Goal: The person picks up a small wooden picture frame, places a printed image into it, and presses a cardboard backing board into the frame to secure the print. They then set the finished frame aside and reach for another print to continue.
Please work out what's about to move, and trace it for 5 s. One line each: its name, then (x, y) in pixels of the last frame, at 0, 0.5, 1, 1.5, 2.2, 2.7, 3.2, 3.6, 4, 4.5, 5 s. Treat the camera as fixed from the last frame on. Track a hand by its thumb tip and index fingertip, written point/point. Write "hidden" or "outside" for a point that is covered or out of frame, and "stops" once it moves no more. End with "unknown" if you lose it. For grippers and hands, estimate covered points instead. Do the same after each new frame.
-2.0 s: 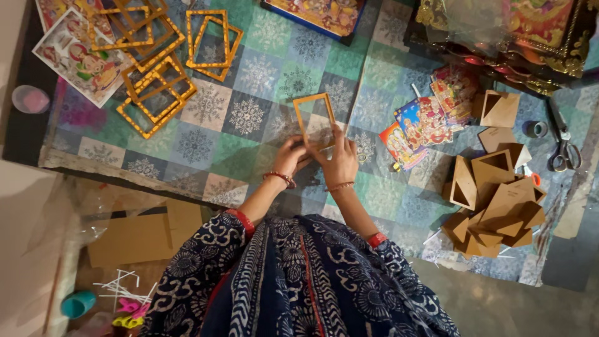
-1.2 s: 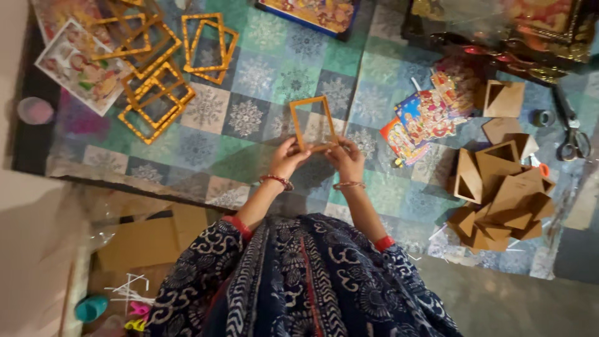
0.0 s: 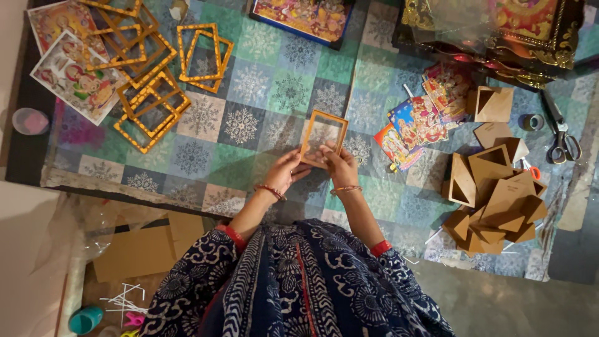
small wooden picture frame: (324, 139) (316, 132) (316, 124) (316, 118) (299, 108) (297, 116) (294, 114) (290, 108) (290, 106) (287, 102) (289, 110)
clear plastic sheet: (324, 139) (316, 132) (316, 124) (316, 118) (299, 108) (297, 116) (294, 114) (290, 108) (290, 106) (287, 102) (289, 109)
left hand: (298, 156)/(306, 149) (289, 150)/(294, 141) (289, 140)/(295, 133) (294, 132)/(293, 123) (280, 127)/(277, 117) (278, 132)/(280, 126) (274, 131)/(274, 126) (271, 125)/(271, 118) (271, 127)/(271, 118) (268, 124)/(272, 120) (261, 120)/(278, 124)
right hand: (327, 150)/(326, 142) (318, 142)/(318, 133) (319, 136)/(319, 128) (317, 129)/(320, 123) (304, 135)/(302, 128) (296, 135)/(296, 128) (291, 135)/(294, 130) (288, 127)/(292, 123) (290, 126)/(294, 123) (287, 121)/(307, 108) (276, 121)/(285, 110)

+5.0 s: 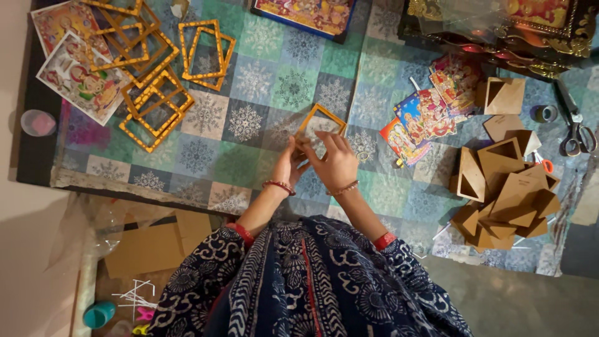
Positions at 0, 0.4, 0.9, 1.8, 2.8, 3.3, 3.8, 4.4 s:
small wooden picture frame: (320, 130) (319, 138) (328, 147) (334, 146) (330, 154) (326, 154) (327, 151) (320, 150)
clear plastic sheet: (320, 128) (319, 138) (329, 146) (335, 145) (331, 153) (327, 153) (329, 149) (322, 149)
left hand: (289, 138)/(306, 142) (300, 149)/(303, 147) (303, 154)/(307, 152) (309, 152)/(313, 148) (307, 154)/(307, 150) (303, 153)/(304, 148) (301, 149)/(306, 147) (295, 150)/(299, 146)
right hand: (308, 144)/(318, 133) (367, 111)/(370, 107) (354, 133)/(357, 126) (352, 145)/(359, 134) (352, 145)/(352, 142) (351, 149)/(349, 143) (350, 147)/(352, 137) (341, 150)/(346, 139)

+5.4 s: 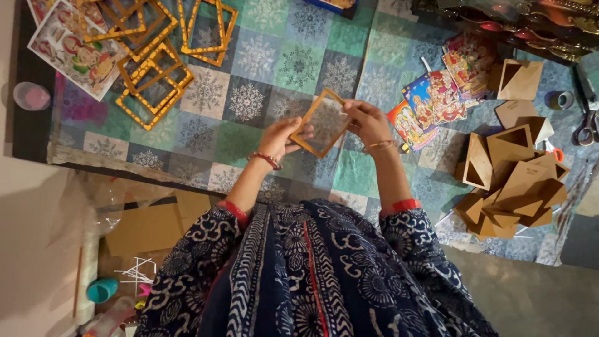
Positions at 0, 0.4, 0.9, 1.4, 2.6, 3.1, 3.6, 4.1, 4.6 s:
small wooden picture frame: (322, 124) (318, 138) (321, 140) (318, 143) (323, 132) (316, 129) (324, 126) (325, 127) (327, 131)
clear plastic sheet: (323, 123) (318, 138) (321, 140) (318, 143) (322, 130) (316, 129) (324, 126) (325, 127) (327, 131)
left hand: (297, 120)/(303, 122) (307, 114)/(309, 118) (313, 112)/(310, 118) (312, 117)/(306, 124) (306, 105)/(314, 112) (301, 106)/(307, 110) (305, 111)/(311, 108) (306, 112)/(313, 109) (316, 124)/(317, 116)
right hand: (351, 107)/(347, 106) (339, 116)/(334, 114) (333, 116)/(332, 114) (332, 123)/(331, 116) (311, 132)/(333, 105) (347, 120)/(349, 110) (339, 125)/(348, 114) stops

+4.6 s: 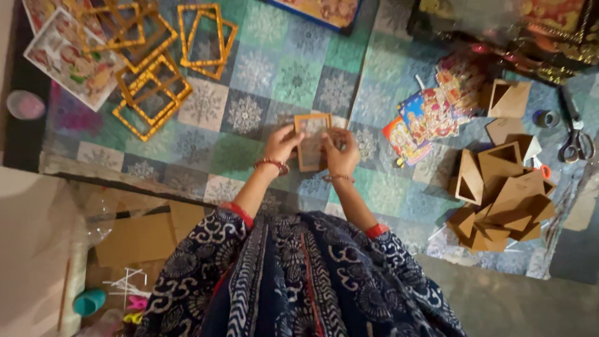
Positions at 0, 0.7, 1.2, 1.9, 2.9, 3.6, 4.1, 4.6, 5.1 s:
small wooden picture frame: (314, 142) (311, 143) (312, 133) (307, 136) (302, 139) (301, 138) (305, 138) (308, 139) (311, 139)
clear plastic sheet: (314, 142) (311, 143) (312, 133) (307, 136) (302, 139) (301, 138) (305, 138) (308, 139) (311, 139)
left hand: (302, 135)/(303, 127) (297, 134)/(299, 129) (297, 156)/(287, 132) (291, 156)/(287, 139) (296, 158)/(285, 141) (299, 161)/(289, 146) (293, 159)/(296, 148) stops
right hand: (325, 133)/(336, 128) (330, 150)/(331, 143) (326, 157)/(334, 136) (318, 163)/(326, 142) (307, 164)/(318, 145) (307, 163)/(315, 147) (312, 151)/(317, 145) (311, 149)/(312, 141) (312, 148)/(315, 140)

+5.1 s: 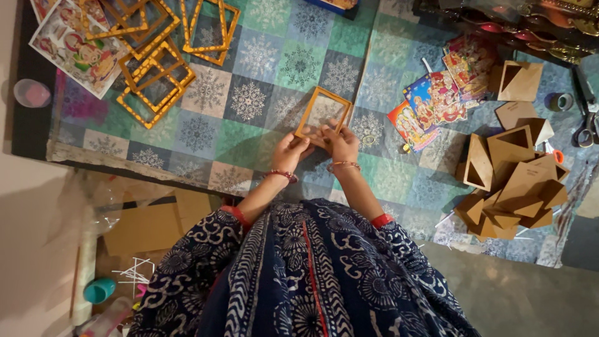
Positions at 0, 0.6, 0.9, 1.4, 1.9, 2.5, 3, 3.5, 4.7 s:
small wooden picture frame: (324, 116) (322, 115) (322, 113) (318, 113) (318, 112) (319, 93) (305, 99) (302, 113) (303, 111)
left hand: (307, 138)/(308, 128) (307, 137)/(306, 126) (301, 133)/(303, 126) (288, 120)/(301, 124) (292, 114)/(305, 120) (291, 98)/(303, 102) (274, 105)/(288, 110) (270, 118)/(282, 123) (271, 114)/(283, 118)
right hand: (325, 126)/(329, 118) (323, 134)/(326, 125) (323, 132)/(328, 124) (300, 139)/(312, 118) (297, 126)/(302, 108) (294, 115)/(298, 109) (558, 1)/outside (512, 19)/(512, 13) outside

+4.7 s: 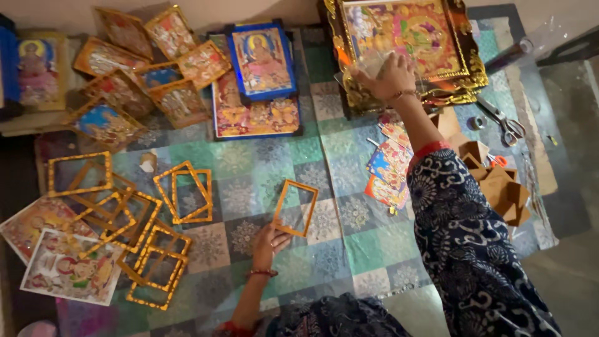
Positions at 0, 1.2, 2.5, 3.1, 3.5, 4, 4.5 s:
small wooden picture frame: (295, 208) (303, 206) (319, 193) (320, 184) (327, 183) stops
left hand: (269, 225)/(280, 222) (278, 224)/(288, 220) (304, 220)/(306, 208) (302, 205)/(298, 197) (310, 203)/(304, 206) (313, 207)/(308, 199) (315, 208)/(311, 199)
right hand: (354, 73)/(397, 49) (358, 104)/(374, 81) (346, 211)/(341, 208) (333, 205)/(331, 199) (339, 204)/(338, 198) (342, 196)/(347, 192) (341, 193)/(349, 194)

